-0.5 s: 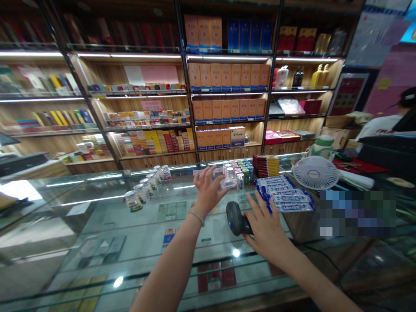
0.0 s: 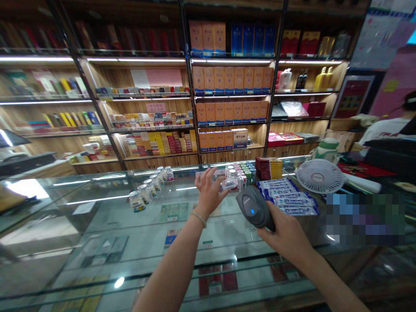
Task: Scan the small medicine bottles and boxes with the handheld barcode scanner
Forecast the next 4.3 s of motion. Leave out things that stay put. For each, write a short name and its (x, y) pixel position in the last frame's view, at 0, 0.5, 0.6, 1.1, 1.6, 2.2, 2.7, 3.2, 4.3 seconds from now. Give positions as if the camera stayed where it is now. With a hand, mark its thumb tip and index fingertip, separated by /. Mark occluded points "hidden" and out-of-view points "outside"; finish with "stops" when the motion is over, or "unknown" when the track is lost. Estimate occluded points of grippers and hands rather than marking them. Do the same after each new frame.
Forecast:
black handheld barcode scanner: (261, 214) (260, 216) (260, 216) (257, 215) (250, 222) (253, 231) stops
right hand: (262, 224)/(257, 207) (258, 224)/(258, 214) (258, 224)/(257, 211) (259, 221)/(253, 210) (245, 228)/(245, 207) (243, 237)/(242, 211) (253, 215)/(246, 200) (241, 185)/(242, 177) (239, 178)/(239, 176)

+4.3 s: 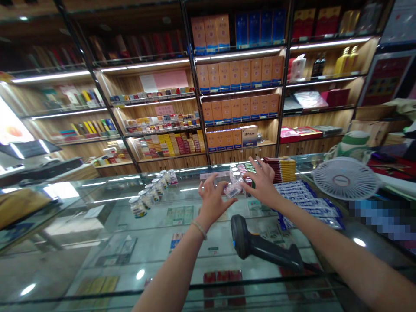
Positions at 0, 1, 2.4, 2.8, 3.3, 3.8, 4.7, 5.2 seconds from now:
left hand: (235, 199)/(228, 185) (238, 203)/(231, 196) (234, 201)/(233, 187) (234, 203)/(233, 185) (234, 202)/(234, 186) (234, 195)/(234, 181) (233, 191)/(234, 178) (233, 190)/(234, 177)
right hand: (242, 183)/(243, 180) (243, 193)/(233, 188) (243, 199)/(241, 187) (244, 199)/(241, 184) (244, 197)/(241, 184) (244, 192)/(240, 180) (240, 192)/(241, 177) (240, 193)/(241, 177)

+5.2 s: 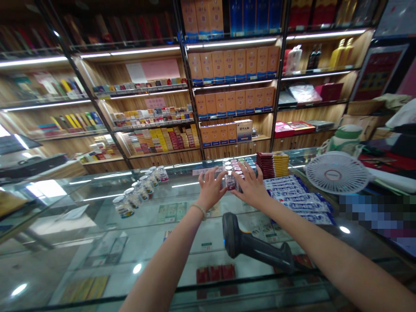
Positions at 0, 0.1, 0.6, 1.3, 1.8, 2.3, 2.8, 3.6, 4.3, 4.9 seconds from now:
small white bottle with magenta label: (162, 174) (162, 174) (162, 174) (162, 174) (162, 174) (162, 174) (162, 174) (162, 180) (187, 187) (215, 195)
left hand: (225, 187)/(226, 174) (225, 187)/(226, 173) (224, 191)/(221, 172) (191, 188)/(190, 172) (167, 174)/(166, 158) (154, 178)/(154, 163) (155, 181)/(157, 171) (154, 176)/(157, 176) (180, 182)/(183, 182) (209, 188)/(210, 187)
right hand: (232, 190)/(233, 174) (232, 190)/(233, 174) (231, 191)/(231, 170) (217, 186)/(213, 169) (190, 176)/(186, 163) (173, 172)/(171, 161) (162, 181)/(161, 169) (162, 177)/(164, 174) (186, 183)/(187, 180) (216, 189)/(215, 185)

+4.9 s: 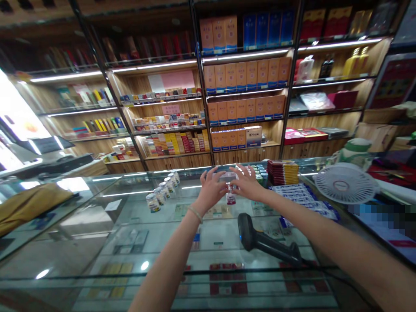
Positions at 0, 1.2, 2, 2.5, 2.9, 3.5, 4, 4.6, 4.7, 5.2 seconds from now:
small white bottle with magenta label: (231, 196) (246, 196) (244, 194) stops
left hand: (226, 190)/(227, 189) (244, 200)/(239, 194) (240, 196)/(238, 195) (247, 204)/(242, 192) (242, 200)/(238, 192) (244, 201)/(239, 181) (242, 196)/(238, 186) stops
right hand: (232, 191)/(231, 187) (248, 192)/(245, 186) (249, 197)/(247, 182) (248, 195)/(253, 184) (251, 194)/(248, 182) (253, 191)/(253, 185) (253, 193)/(252, 185) (252, 193)/(248, 179) (252, 198)/(247, 181) (253, 237)/(255, 212)

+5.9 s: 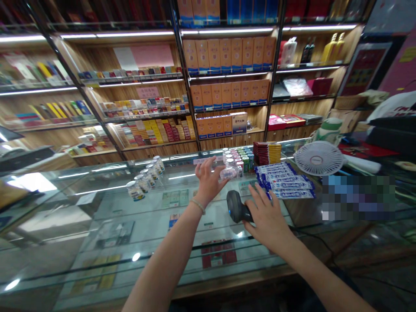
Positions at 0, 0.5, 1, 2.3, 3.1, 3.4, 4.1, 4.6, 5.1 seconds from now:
black handheld barcode scanner: (246, 212) (252, 195) (251, 198) (248, 216) stops
right hand: (244, 217)/(246, 206) (255, 206)/(252, 198) (253, 208)/(251, 196) (238, 227)/(240, 206) (239, 171)/(236, 158) (236, 167)/(234, 161) (238, 167)/(238, 165) (234, 163)/(241, 167) (235, 163)/(239, 165)

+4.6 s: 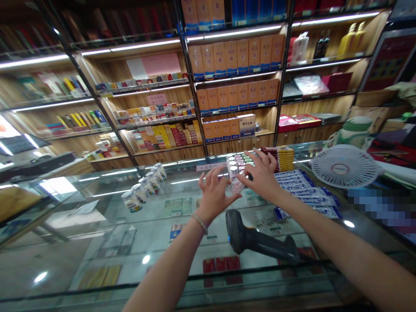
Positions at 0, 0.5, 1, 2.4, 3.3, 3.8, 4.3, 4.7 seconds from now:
left hand: (239, 196)/(229, 185) (233, 189)/(229, 183) (236, 191)/(234, 182) (236, 194)/(226, 178) (233, 190)/(232, 175) (234, 190)/(230, 172) (227, 188)/(220, 166) (201, 184)/(194, 162)
right hand: (238, 174)/(246, 177) (238, 174)/(243, 175) (238, 178)/(237, 172) (242, 189)/(239, 173) (244, 186)/(240, 173) (242, 186)/(240, 171) (237, 185)/(233, 166) (215, 184)/(208, 165)

